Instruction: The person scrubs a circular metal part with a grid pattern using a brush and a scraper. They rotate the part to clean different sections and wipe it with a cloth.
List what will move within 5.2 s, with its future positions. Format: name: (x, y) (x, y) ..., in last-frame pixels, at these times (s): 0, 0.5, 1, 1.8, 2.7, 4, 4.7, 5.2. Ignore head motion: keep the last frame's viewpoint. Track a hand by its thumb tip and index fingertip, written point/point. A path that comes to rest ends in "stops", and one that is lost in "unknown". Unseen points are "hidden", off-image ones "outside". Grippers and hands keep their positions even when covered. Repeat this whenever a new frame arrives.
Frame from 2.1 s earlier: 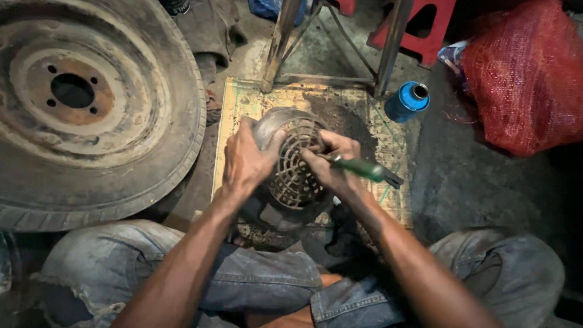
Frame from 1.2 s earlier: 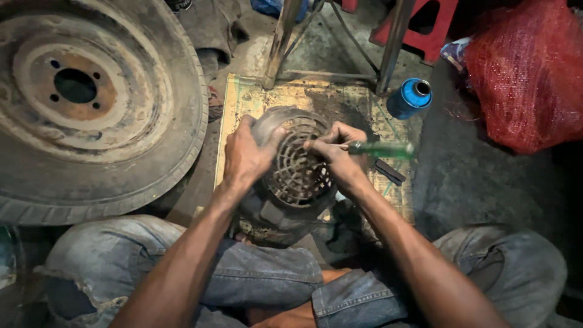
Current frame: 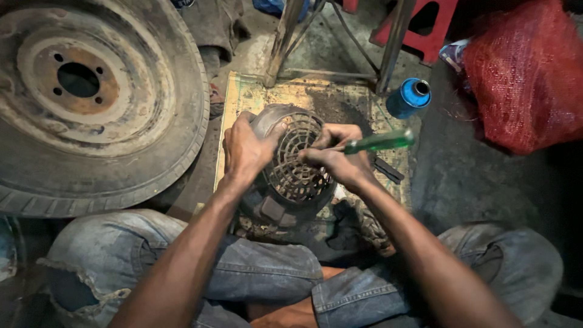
round metal grille cover: (291, 164) (295, 165) (291, 165) (271, 153) (262, 153) (263, 156) (272, 155) (276, 155)
green-handled screwdriver: (357, 146) (350, 145) (342, 170) (369, 140) (344, 200) stops
dark cleaning rag: (351, 228) (351, 228) (351, 228) (351, 228) (314, 126) (337, 197) (309, 135) (317, 138)
left hand: (284, 128)/(248, 113) (287, 128)/(259, 120) (286, 126)/(253, 113) (252, 110)/(228, 113) (250, 108)/(222, 103) (241, 111)/(215, 109) (263, 112)/(272, 109) (273, 113)/(287, 107)
right hand: (307, 151)/(327, 154) (304, 156)/(320, 159) (298, 161)/(314, 166) (347, 158)/(355, 161) (310, 135)/(310, 126) (317, 174)/(316, 171) (289, 127)/(291, 116) (303, 129)/(302, 111)

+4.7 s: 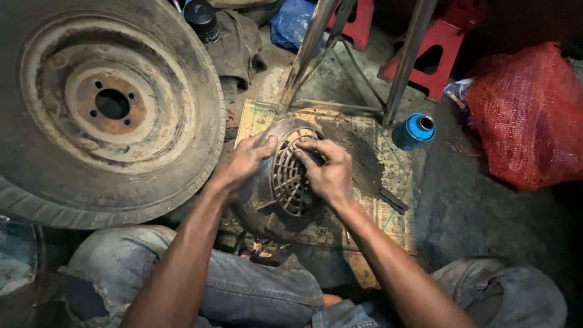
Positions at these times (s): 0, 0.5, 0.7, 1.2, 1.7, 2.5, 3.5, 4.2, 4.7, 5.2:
round metal grille cover: (281, 179) (284, 179) (294, 180) (293, 181) (292, 182) (282, 190) (307, 207) (312, 206) (310, 205) (304, 205)
dark cleaning rag: (314, 164) (320, 168) (327, 173) (325, 179) (321, 172) (313, 185) (327, 210) (339, 205) (293, 157) (330, 153)
left hand: (275, 139)/(283, 136) (284, 141)/(296, 136) (268, 128)/(299, 148) (295, 159)/(298, 159) (292, 147)/(310, 154) (293, 142)/(312, 150) (285, 108)/(283, 106) (297, 179)/(303, 174) (287, 156)/(293, 150) (312, 174)/(320, 165)
right hand: (298, 154)/(300, 144) (310, 156)/(310, 140) (319, 156)/(318, 145) (316, 168)/(315, 154) (305, 178)/(313, 147) (298, 191)/(318, 121) (326, 154)/(334, 166) (331, 147)/(330, 156) (321, 136)/(317, 132) (325, 150)/(319, 158)

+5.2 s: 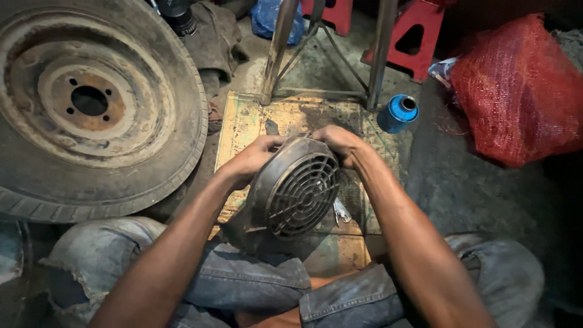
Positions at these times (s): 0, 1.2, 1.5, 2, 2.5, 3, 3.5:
round metal grille cover: (290, 191) (275, 187) (274, 185) (272, 188) (281, 187) (290, 199) (288, 200)
dark cleaning rag: (305, 136) (308, 166) (303, 171) (302, 174) (324, 183) (331, 188) (304, 184)
left hand: (293, 159)/(301, 151) (275, 125)/(292, 131) (273, 122)/(295, 130) (274, 125)/(293, 130) (280, 150)/(297, 152) (295, 168)/(294, 170) (239, 145)/(236, 147)
right hand: (309, 136)/(304, 145) (297, 161)/(293, 145) (293, 169)/(292, 155) (294, 171)/(292, 158) (295, 166)/(307, 125) (298, 156)/(304, 130) (299, 140)/(304, 143)

